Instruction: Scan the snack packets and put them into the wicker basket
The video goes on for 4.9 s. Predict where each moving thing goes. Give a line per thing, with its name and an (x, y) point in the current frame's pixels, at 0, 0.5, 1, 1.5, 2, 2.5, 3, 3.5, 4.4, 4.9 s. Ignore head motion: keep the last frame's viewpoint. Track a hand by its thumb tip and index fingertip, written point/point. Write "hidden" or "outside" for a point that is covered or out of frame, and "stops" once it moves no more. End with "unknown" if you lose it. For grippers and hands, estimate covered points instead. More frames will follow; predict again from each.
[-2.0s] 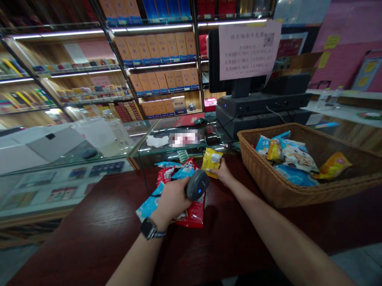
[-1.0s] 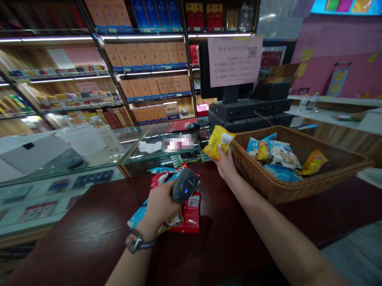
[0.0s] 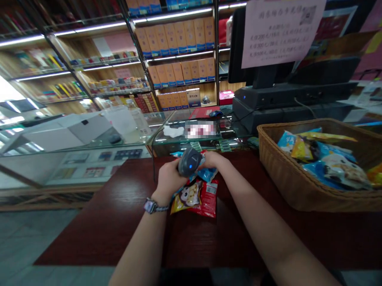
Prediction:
light blue snack packet: (207, 173) (210, 166) (205, 157) (200, 146) (215, 124) (351, 119) (351, 134) stops
red snack packet: (208, 162) (208, 162) (208, 162) (208, 162) (208, 162) (208, 162) (204, 161) (213, 150) (213, 150) (257, 109)
right hand: (198, 171)/(200, 162) (202, 162)/(204, 157) (207, 162)/(203, 155) (205, 153)/(200, 143) (217, 131)/(218, 124) (281, 112)/(271, 105) (203, 174)/(198, 156) (217, 148)/(215, 147) (219, 144)/(216, 147) (262, 117)/(252, 110)

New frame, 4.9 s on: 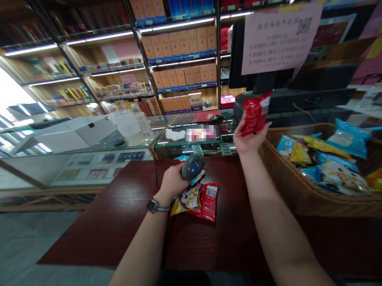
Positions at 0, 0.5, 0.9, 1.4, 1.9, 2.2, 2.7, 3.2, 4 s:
handheld barcode scanner: (192, 168) (189, 165) (182, 160) (181, 159) (191, 167) (191, 168) (192, 169) (193, 168) (190, 165)
red snack packet: (255, 114) (308, 154) stops
long blue and white snack packet: hidden (198, 174) (193, 175) (199, 170) (209, 156) (210, 156) (210, 153) (290, 133) (312, 142)
left hand: (190, 177)/(191, 171) (186, 174)/(187, 169) (184, 168)/(180, 167) (184, 168)/(180, 166) (189, 177)/(189, 173) (189, 179)/(189, 176) (189, 181)/(191, 175) (189, 179)/(190, 175) (189, 176)/(188, 172)
right hand: (261, 122)/(252, 114) (252, 117)/(239, 115) (193, 177)/(197, 169) (204, 167)/(205, 163) (217, 153)/(218, 151) (220, 153)/(221, 150) (221, 150)/(224, 148) (267, 118)/(270, 107) (213, 188)/(212, 180)

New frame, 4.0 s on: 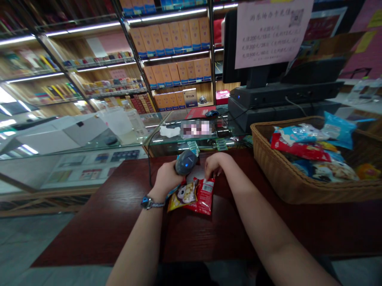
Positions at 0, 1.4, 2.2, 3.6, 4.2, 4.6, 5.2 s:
handheld barcode scanner: (186, 162) (189, 167) (186, 164) (190, 172) (190, 170) (189, 170) (178, 158)
red snack packet with barcode: (205, 196) (204, 148) (336, 138) (353, 151) stops
light blue snack packet: (183, 157) (183, 157) hidden (218, 160) (217, 148) (277, 111) (279, 125)
left hand: (184, 172)/(184, 168) (185, 177)/(187, 172) (183, 173)/(184, 168) (186, 182)/(188, 179) (186, 181)/(189, 177) (185, 179)/(188, 176) (179, 168)/(177, 165)
right hand: (209, 183)/(207, 176) (212, 139)/(211, 138) (259, 111)/(249, 110) (224, 145)/(227, 149) (223, 132)/(225, 136) (259, 112)/(268, 108) (202, 163)/(210, 161)

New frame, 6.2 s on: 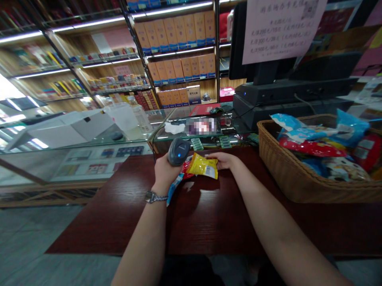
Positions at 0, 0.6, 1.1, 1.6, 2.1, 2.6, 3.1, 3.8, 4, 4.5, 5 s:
handheld barcode scanner: (178, 152) (191, 161) stops
yellow cartoon snack packet: (204, 166) (209, 146) (209, 146) (212, 141) (213, 141) (213, 141) (214, 141) (215, 140) (217, 140) (215, 141) (213, 142)
left hand: (182, 161)/(178, 160) (191, 170)/(189, 166) (192, 173)/(190, 170) (193, 172)/(192, 166) (192, 174)/(191, 170) (194, 172)/(193, 160) (194, 172)/(192, 161) (194, 172)/(193, 164) stops
right hand: (205, 159)/(202, 161) (212, 147)/(212, 144) (211, 147)/(211, 141) (214, 142)/(215, 136) (214, 142)/(216, 136) (215, 143)/(217, 137) (216, 142)/(218, 137) (217, 139)/(216, 140) (220, 137)/(218, 139) (217, 140)/(216, 140) (213, 145)/(213, 142)

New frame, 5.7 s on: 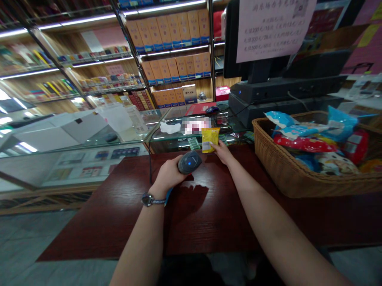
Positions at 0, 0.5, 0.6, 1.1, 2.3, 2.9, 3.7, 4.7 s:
handheld barcode scanner: (189, 162) (189, 161) (188, 161) (189, 162) (168, 149) (163, 149) (178, 153) (191, 164)
yellow cartoon snack packet: (210, 140) (211, 139) (210, 136) (301, 91) (326, 118) stops
long light blue snack packet: (168, 193) (168, 193) (168, 193) (168, 193) (168, 193) (179, 171) (203, 173) (213, 139)
left hand: (190, 173)/(190, 160) (190, 172)/(189, 162) (190, 172)/(189, 161) (190, 171)/(190, 161) (173, 158)/(168, 159) (170, 156)/(165, 159) (182, 162)/(177, 159) (188, 172)/(190, 169)
right hand: (210, 143)/(211, 139) (210, 143)/(212, 138) (211, 140)/(212, 136) (295, 102)/(291, 87) (195, 143)/(195, 137) (185, 179)/(184, 165) (199, 176)/(201, 166) (210, 134)/(212, 131)

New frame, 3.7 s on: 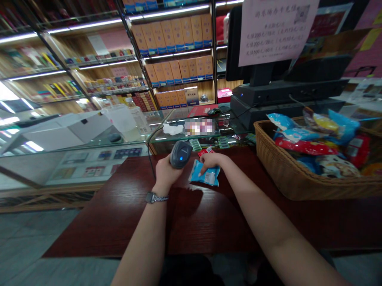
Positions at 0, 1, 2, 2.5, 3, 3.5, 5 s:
handheld barcode scanner: (180, 154) (193, 165) (191, 163) stops
long light blue snack packet: (205, 174) (215, 140) (278, 150) (346, 159) stops
small red snack packet: (205, 153) (205, 153) (205, 153) (205, 153) (211, 162) (209, 161) (207, 150)
left hand: (184, 163)/(180, 160) (190, 173)/(192, 170) (189, 171)/(191, 167) (190, 170)/(191, 165) (190, 171)/(191, 164) (190, 170)/(190, 164) (187, 170)/(188, 169)
right hand: (200, 177)/(203, 168) (212, 135)/(214, 133) unknown

